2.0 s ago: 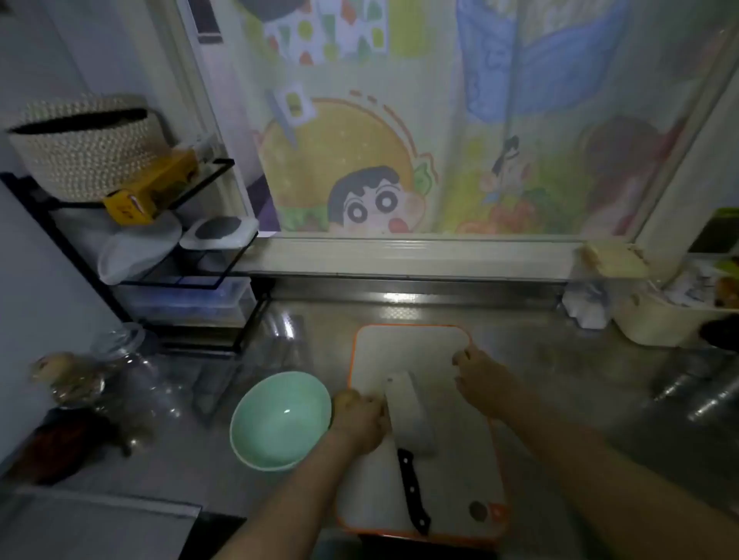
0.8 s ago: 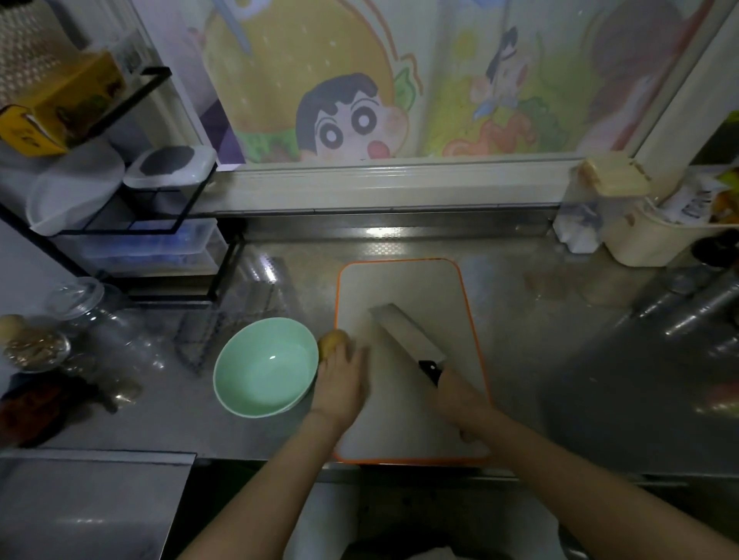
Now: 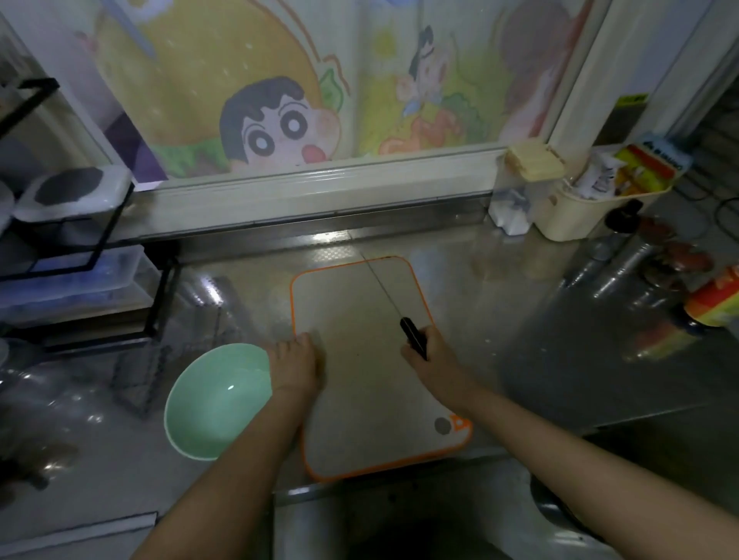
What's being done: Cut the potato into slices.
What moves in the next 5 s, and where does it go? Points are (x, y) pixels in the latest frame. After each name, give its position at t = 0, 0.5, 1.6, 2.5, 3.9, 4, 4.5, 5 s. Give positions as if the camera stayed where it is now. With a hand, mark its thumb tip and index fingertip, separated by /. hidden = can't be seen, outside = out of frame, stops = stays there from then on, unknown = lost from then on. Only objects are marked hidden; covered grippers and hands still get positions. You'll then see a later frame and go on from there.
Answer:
cleaver with black handle: (393, 304) (428, 267) (424, 345) (423, 354) (412, 355) (409, 354) (415, 333) (430, 348)
yellow-brown potato: (347, 362) (377, 360) (402, 370) stops
left hand: (317, 366)/(305, 341) (388, 378)/(365, 346) (406, 380)/(389, 363) (407, 381)/(395, 364) (407, 389)/(394, 367) stops
right hand: (400, 343)/(409, 345) (437, 299)/(458, 323) (448, 352)/(456, 381) (460, 360)/(454, 347) (425, 367)/(447, 396) (426, 368)/(442, 397) (432, 345)/(439, 376) (449, 355)/(466, 389)

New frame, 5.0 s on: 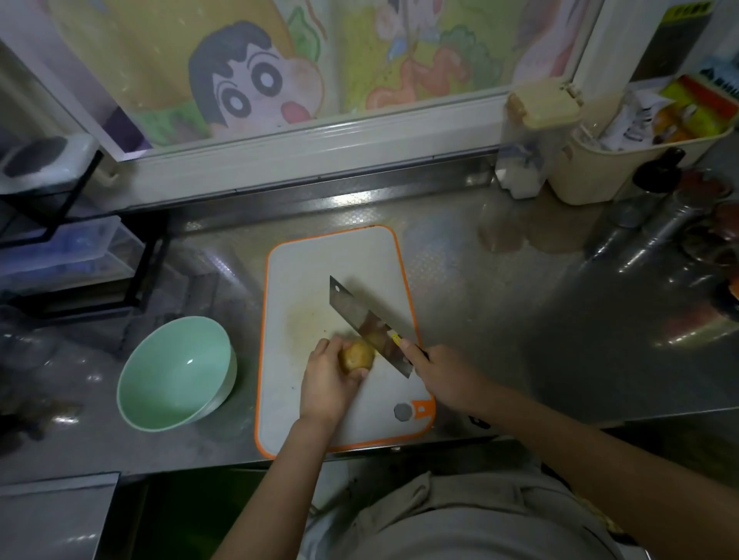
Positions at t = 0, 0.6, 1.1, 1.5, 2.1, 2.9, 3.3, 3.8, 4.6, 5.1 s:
cleaver with black handle: (375, 329) (374, 338) (365, 333) (376, 337) (381, 348) (370, 341) (382, 347) (360, 334) (370, 313) (368, 331)
right hand: (401, 338)/(419, 376) (402, 349)/(419, 382) (383, 340)/(407, 370) (395, 344)/(414, 378) (407, 356)/(436, 394) (385, 350)/(414, 385) (410, 360)/(422, 394) (381, 356)/(400, 387) (393, 327)/(407, 353) (395, 346)/(418, 382)

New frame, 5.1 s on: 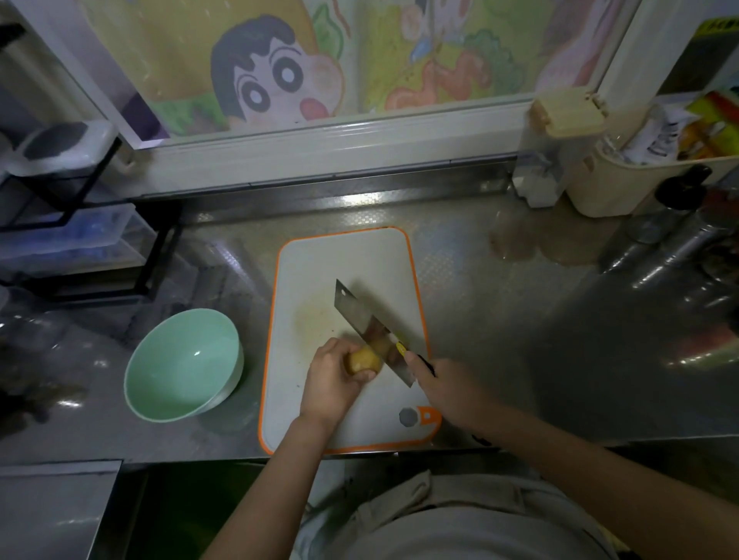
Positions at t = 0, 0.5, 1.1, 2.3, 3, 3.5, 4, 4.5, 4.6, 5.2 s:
cleaver with black handle: (379, 334) (386, 345) (383, 342) (381, 344) (382, 350) (384, 350) (368, 339) (380, 335) (380, 331) (379, 337)
right hand: (405, 351)/(428, 389) (408, 360)/(429, 400) (406, 353)/(427, 391) (406, 359)/(423, 396) (401, 369)/(421, 404) (403, 370)/(422, 407) (384, 366)/(398, 391) (400, 350)/(417, 381) (400, 345)/(419, 378) (403, 355)/(422, 391)

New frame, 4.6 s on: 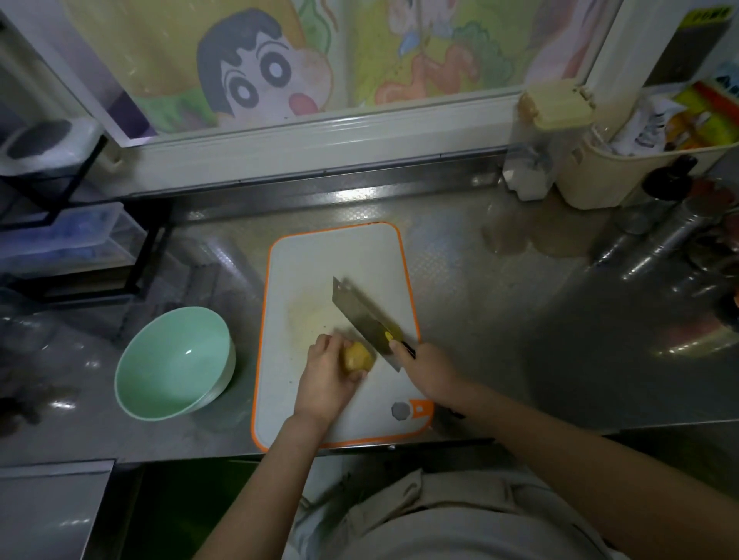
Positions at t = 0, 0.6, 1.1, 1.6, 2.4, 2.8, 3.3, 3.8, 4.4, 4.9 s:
cleaver with black handle: (371, 326) (369, 332) (370, 340) (361, 332) (370, 342) (361, 339) (362, 330) (371, 337) stops
right hand: (391, 339)/(410, 372) (393, 349)/(413, 384) (394, 355)/(411, 390) (383, 349)/(401, 378) (409, 375)/(419, 349) (382, 363)/(398, 392) (388, 348)/(410, 379) (395, 354)/(418, 388) (397, 350)/(417, 385) (397, 356)/(422, 390)

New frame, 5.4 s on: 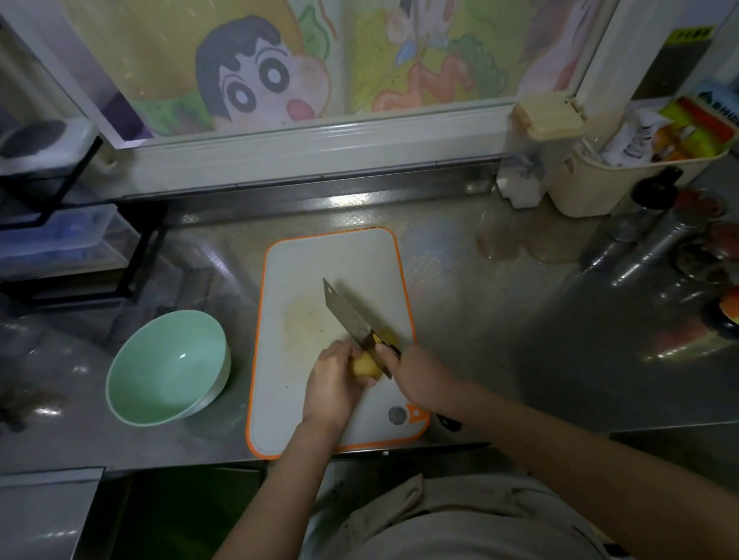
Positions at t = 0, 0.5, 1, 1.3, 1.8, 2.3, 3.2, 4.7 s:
cleaver with black handle: (361, 329) (379, 350) (358, 332) (375, 346) (376, 347) (359, 330) (368, 343) (348, 327)
right hand: (380, 343)/(400, 374) (397, 367)/(423, 402) (380, 342)/(394, 369) (399, 356)/(420, 394) (396, 364)/(417, 399) (381, 354)/(398, 385) (392, 368)/(419, 404) (368, 349)/(387, 381)

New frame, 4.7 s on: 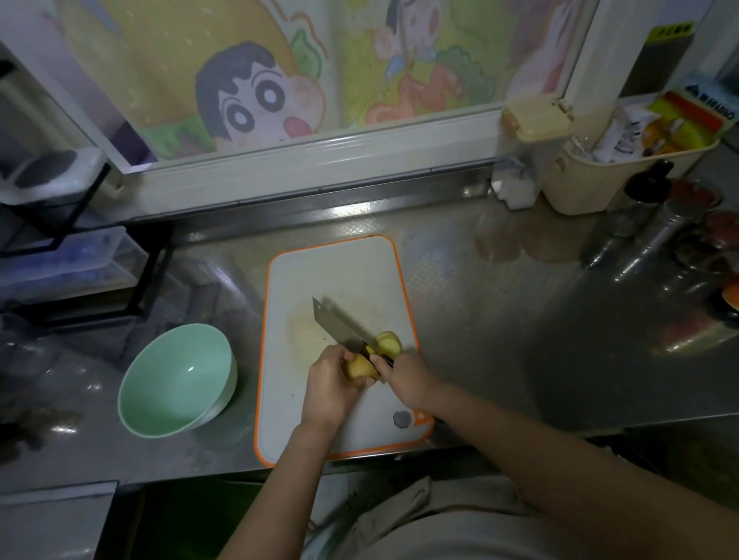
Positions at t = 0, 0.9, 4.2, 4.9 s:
cleaver with black handle: (349, 333) (359, 338) (358, 343) (377, 359)
right hand: (370, 354)/(390, 385) (384, 350)/(406, 387) (392, 372)/(404, 357) (402, 376)/(428, 410)

